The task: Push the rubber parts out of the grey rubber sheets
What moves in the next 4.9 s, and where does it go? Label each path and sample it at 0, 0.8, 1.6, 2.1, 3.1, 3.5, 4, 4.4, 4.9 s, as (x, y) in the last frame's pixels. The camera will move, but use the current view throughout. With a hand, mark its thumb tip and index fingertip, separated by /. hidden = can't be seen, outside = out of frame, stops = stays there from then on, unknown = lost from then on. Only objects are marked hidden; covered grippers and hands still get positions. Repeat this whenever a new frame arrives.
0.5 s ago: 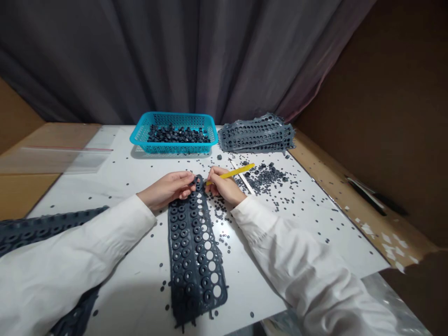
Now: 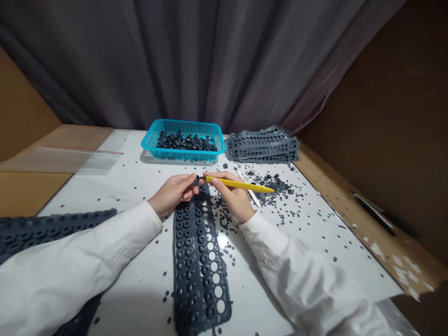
yellow stick tool: (239, 185) (223, 198) (231, 197) (215, 208) (210, 214) stops
white stick tool: (253, 195) (253, 195) (253, 195) (253, 195) (238, 194) (204, 207) (205, 208) (196, 200) (232, 163)
right hand: (213, 178)/(208, 177) (211, 186)/(206, 184) (215, 183)/(210, 180) (211, 190)/(205, 191) (235, 178)/(219, 173) (212, 193)/(198, 191) (204, 197)/(196, 199) (216, 189)/(205, 191) (218, 179)/(215, 179)

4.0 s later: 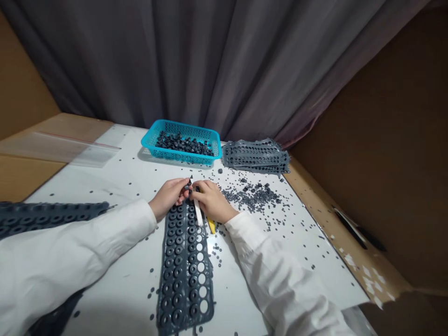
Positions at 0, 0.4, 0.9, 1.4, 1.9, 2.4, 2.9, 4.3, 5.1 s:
white stick tool: (197, 209) (190, 201) (228, 169) (221, 179) (238, 191) (238, 200) (236, 206) (238, 209) (234, 213)
left hand: (192, 179)/(191, 188) (190, 178)/(190, 184) (189, 178)/(191, 184) (191, 180)/(193, 184) (194, 182)/(195, 191) (194, 183)/(188, 196) (193, 185)/(187, 198) (192, 184)/(187, 194) (193, 183)/(189, 194)
right hand: (198, 199)/(189, 200) (210, 192)/(199, 193) (213, 182)/(211, 182) (204, 192)/(205, 194) (205, 184)/(207, 183) (202, 187)/(204, 191) (201, 189)/(202, 193) stops

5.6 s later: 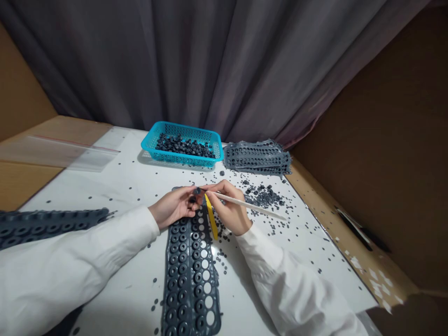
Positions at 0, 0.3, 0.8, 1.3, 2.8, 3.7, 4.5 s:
white stick tool: (248, 205) (251, 201) (248, 209) (247, 221) (247, 205) (249, 214) (249, 213)

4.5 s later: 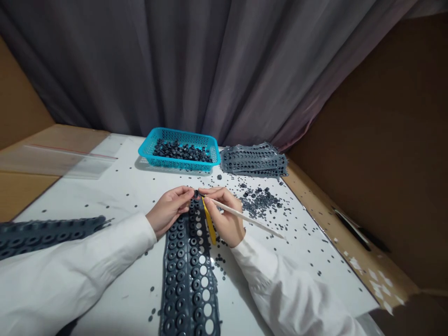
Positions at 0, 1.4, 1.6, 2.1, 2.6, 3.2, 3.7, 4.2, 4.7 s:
white stick tool: (245, 217) (243, 220) (243, 222) (241, 227) (242, 213) (247, 219) (246, 226) (249, 215) (243, 220)
left hand: (196, 191)/(195, 196) (196, 192)/(193, 198) (196, 192)/(192, 199) (198, 194)/(196, 201) (201, 198)/(199, 204) (197, 193)/(198, 194) (198, 193)/(198, 197) (197, 192)/(195, 198) (197, 193)/(193, 197)

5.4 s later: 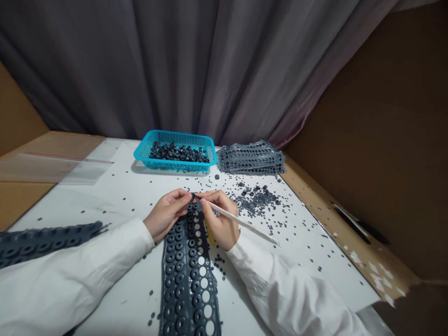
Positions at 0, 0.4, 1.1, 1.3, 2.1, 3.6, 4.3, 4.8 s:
white stick tool: (240, 222) (239, 212) (253, 218) (257, 228) (248, 228) (250, 245) (270, 234) (256, 237)
small dark rubber ring: (193, 196) (194, 198) (194, 200) (200, 206) (203, 213) stops
left hand: (194, 194)/(190, 201) (195, 197)/(193, 203) (196, 197)/(192, 203) (201, 203)/(199, 205) (205, 209)/(200, 218) (206, 210)/(198, 221) (205, 210)/(202, 216) (205, 208)/(200, 216)
right hand: (203, 201)/(203, 204) (208, 195)/(206, 199) (210, 206)/(216, 202) (213, 216)/(219, 215) (213, 214)/(219, 220) (214, 217)/(215, 221) (229, 209)/(231, 214) (215, 216)/(219, 220)

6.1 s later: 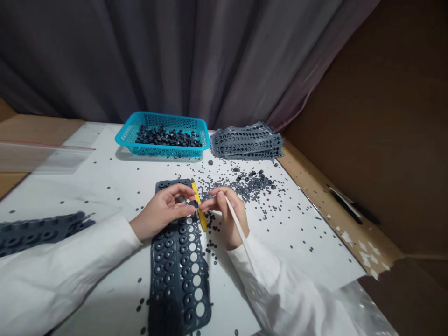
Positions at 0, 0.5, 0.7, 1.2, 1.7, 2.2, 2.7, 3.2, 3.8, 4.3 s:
yellow stick tool: (199, 207) (199, 207) (199, 207) (199, 207) (199, 207) (199, 207) (199, 207) (199, 207) (206, 207) (214, 178)
white stick tool: (239, 229) (218, 245) (217, 245) (234, 202) (244, 195) (253, 198) (241, 198) (215, 210) hidden hidden
small dark rubber ring: (195, 204) (194, 208) (194, 208) (188, 198) (187, 177) (167, 131) hidden hidden hidden hidden
left hand: (196, 205)/(193, 195) (198, 212)/(194, 198) (198, 213)/(196, 199) (184, 199)/(193, 198) (189, 177)/(185, 170) (170, 133)/(166, 131) (176, 164)/(173, 156) (183, 187)/(179, 185) (183, 190)/(182, 179) (184, 193)/(184, 189)
right hand: (219, 190)/(212, 193) (198, 212)/(216, 205) (198, 212)/(216, 205) (241, 186)/(247, 184) (251, 181)/(262, 180) (234, 180)/(228, 180) (216, 192)/(214, 190) (215, 189)/(210, 190) (200, 198)/(201, 202) (205, 175)/(201, 183)

